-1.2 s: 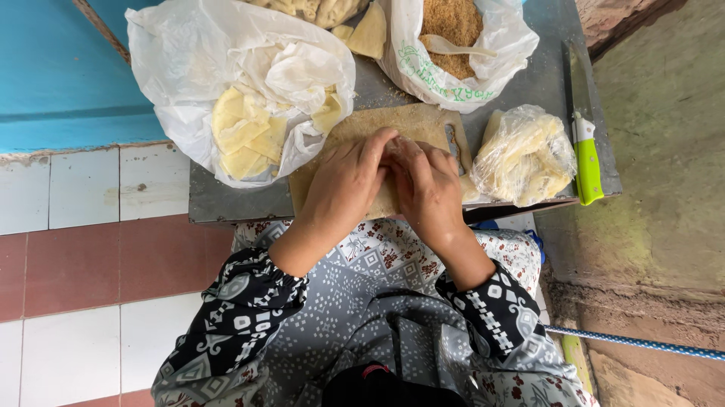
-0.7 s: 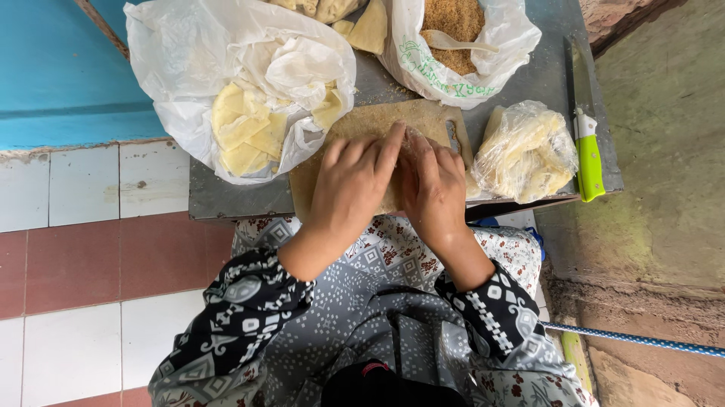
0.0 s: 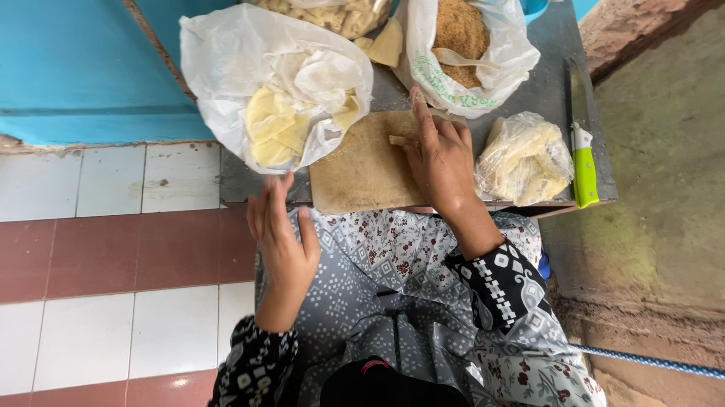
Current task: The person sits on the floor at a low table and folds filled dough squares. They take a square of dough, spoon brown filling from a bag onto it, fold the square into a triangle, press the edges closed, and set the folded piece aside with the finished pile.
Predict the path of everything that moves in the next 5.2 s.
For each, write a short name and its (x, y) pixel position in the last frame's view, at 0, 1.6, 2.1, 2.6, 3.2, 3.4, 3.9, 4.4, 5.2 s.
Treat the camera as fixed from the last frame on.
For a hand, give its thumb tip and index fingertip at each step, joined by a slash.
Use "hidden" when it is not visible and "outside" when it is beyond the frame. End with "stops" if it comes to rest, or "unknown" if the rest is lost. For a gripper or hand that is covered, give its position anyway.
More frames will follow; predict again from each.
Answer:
pale dough wrapper: hidden hidden (278, 121) (279, 124) (308, 139) (320, 154) (290, 153) (300, 158) (282, 158)
pale yellow dough sheet: hidden hidden hidden hidden hidden hidden (324, 137) (274, 101) (274, 101)
left hand: (305, 207)/(277, 177) (254, 155)/(249, 159) (278, 134)/(270, 119) (268, 132)/(264, 125) (316, 161)/(305, 146) (316, 164)/(310, 150) (273, 163)/(281, 158) (294, 174)/(295, 163) (262, 175)/(263, 166)
right hand: (412, 149)/(418, 93) outside (412, 123)/(417, 76) (357, 168)/(351, 143) (328, 153)/(322, 149) (330, 153)/(326, 153) (353, 137)/(349, 136) (328, 147)/(316, 119) (363, 133)/(358, 136)

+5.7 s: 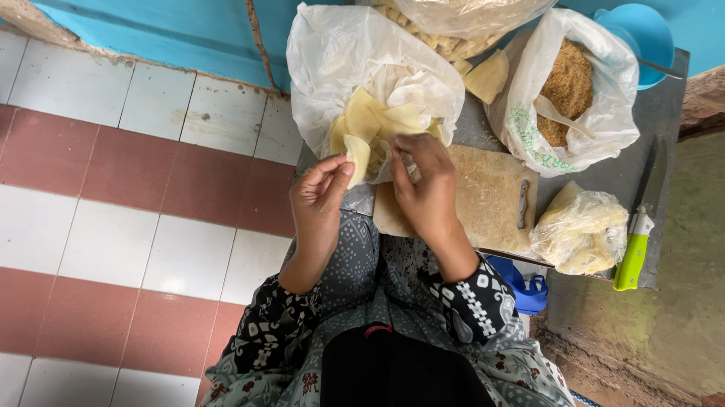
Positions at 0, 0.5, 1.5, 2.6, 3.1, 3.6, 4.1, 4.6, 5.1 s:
pale dough wrapper with ragged edge: hidden hidden (429, 139) (428, 131) (452, 159) (421, 198) (384, 194) (445, 215) (445, 215)
pale dough wrapper: (356, 158) (371, 172) (400, 206) (444, 218) (444, 218) (444, 218) (439, 208) (492, 194) (492, 194)
left hand: (348, 169)/(349, 158) (352, 176)/(356, 166) (394, 217)/(382, 187) (400, 190)/(395, 171) (426, 164)/(429, 138) (410, 179)/(419, 182) (377, 178)/(373, 170) (437, 193)/(437, 187) (447, 197)/(445, 190)
right hand: (392, 159)/(392, 138) (393, 168)/(389, 162) (407, 218)/(406, 202) (425, 145)/(421, 135) (487, 150)/(467, 153) (448, 198)/(449, 167) (438, 222)/(442, 214) (502, 230)/(506, 202) (541, 291)/(548, 262)

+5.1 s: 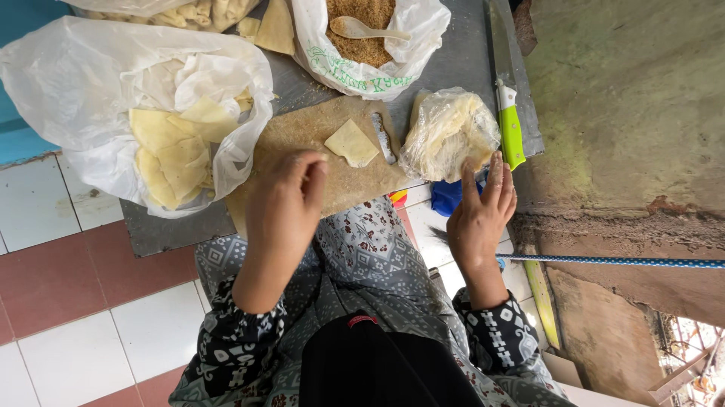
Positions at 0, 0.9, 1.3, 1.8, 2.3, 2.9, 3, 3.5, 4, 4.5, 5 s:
pale dough wrapper with ragged edge: (328, 183) (328, 183) (313, 188) (325, 181) stops
translucent white plastic spoon: (359, 29) (359, 29) (359, 29) (359, 29) (359, 29) (359, 29) (359, 29) (353, 23) (389, 18) (342, 168) (323, 183)
left hand: (323, 164)/(319, 158) (328, 173)/(324, 163) (316, 186)/(298, 157) (321, 189)/(306, 175) (310, 189)/(298, 179) (315, 186)/(303, 188) (316, 184)/(305, 185) (307, 190)/(296, 172) (306, 194)/(294, 172) (310, 190)/(296, 169) (315, 188)/(299, 165)
right hand: (473, 196)/(466, 166) (470, 199)/(455, 187) (353, 185)/(324, 158) (382, 172)/(346, 141) (421, 213)/(411, 165) (419, 75)/(414, 59) (401, 34)/(403, 21) (382, 0)/outside (440, 4)/(430, 7) (399, 147)/(389, 145) (383, 174)/(370, 167)

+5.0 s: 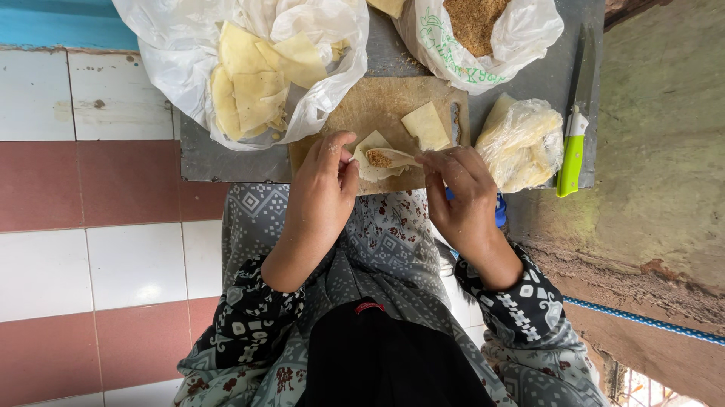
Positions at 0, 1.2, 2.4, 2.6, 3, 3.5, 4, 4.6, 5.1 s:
translucent white plastic spoon: (392, 158) (423, 122) (465, 2) stops
left hand: (355, 163)/(349, 135) (363, 163)/(357, 127) (371, 171)/(365, 155) (371, 171)/(365, 154) (372, 170)/(367, 153) (375, 169)/(370, 158) (375, 169)/(373, 162) (376, 171)/(377, 158) (369, 181)/(376, 164)
right hand: (432, 167)/(423, 156) (473, 133)/(466, 129) (406, 165)/(414, 161) (403, 169)/(413, 166) (405, 165)/(410, 163) (396, 171)/(406, 157) (395, 168)/(411, 151) (401, 175)/(404, 163) (398, 191)/(389, 173)

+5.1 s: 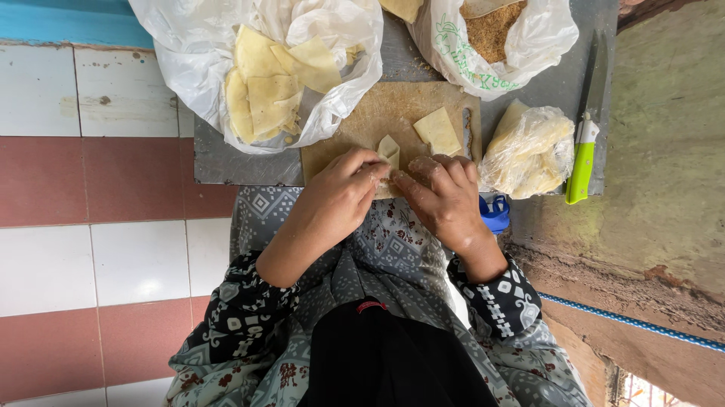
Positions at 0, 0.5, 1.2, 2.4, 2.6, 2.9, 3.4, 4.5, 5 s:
pale dough wrapper with ragged edge: (389, 158) (389, 158) (388, 161) (383, 157) (384, 152) (383, 149) (382, 145) hidden hidden
left hand: (377, 183)/(384, 166) (376, 193)/(382, 173) (382, 164)/(375, 157) (375, 171)/(370, 163) (369, 168)/(371, 155) (361, 168)/(362, 147) (333, 152)/(329, 122) (290, 161)/(278, 136) (306, 182)/(287, 189)
right hand: (405, 193)/(397, 176) (399, 187)/(401, 173) (396, 177)/(397, 165) (385, 177)/(390, 159) (389, 174)/(389, 152) (386, 172)/(395, 144) (402, 170)/(392, 115) unknown

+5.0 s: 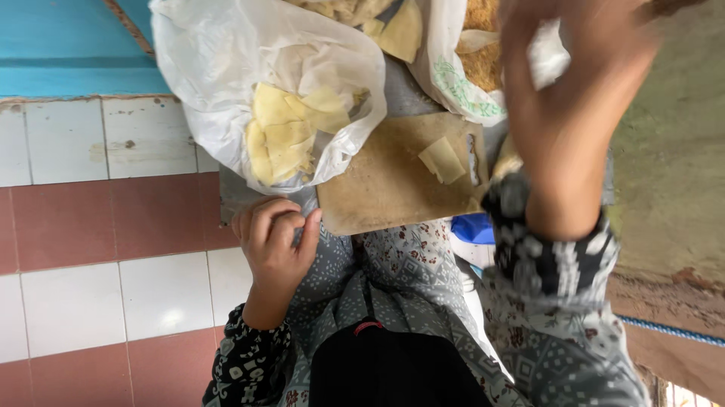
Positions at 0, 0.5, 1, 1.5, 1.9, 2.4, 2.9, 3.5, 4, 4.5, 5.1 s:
pale dough wrapper: (443, 161) (402, 167) (382, 200) (367, 180) (363, 181) (369, 180) (373, 180) (377, 180) (401, 176) stops
translucent white plastic spoon: (478, 41) (478, 41) (478, 41) (478, 41) (478, 41) (478, 41) (478, 41) (478, 41) (481, 42) (483, 43) (482, 58)
left hand: (321, 211)/(304, 220) (385, 182)/(392, 169) (372, 200)/(367, 183) (358, 180)/(354, 144) (348, 186)/(339, 148) (353, 187)/(341, 149) (356, 189)/(341, 148) (364, 179)/(359, 175) (394, 166)/(391, 165) (369, 180)/(365, 178) (368, 181)/(363, 180)
right hand: (481, 67)/(489, 68) (419, 188)/(417, 175) (399, 206)/(402, 176) (437, 191)/(445, 165) (484, 236)/(479, 208) (461, 229)/(442, 211) (404, 180)/(382, 147) (487, 115)/(472, 97) unknown

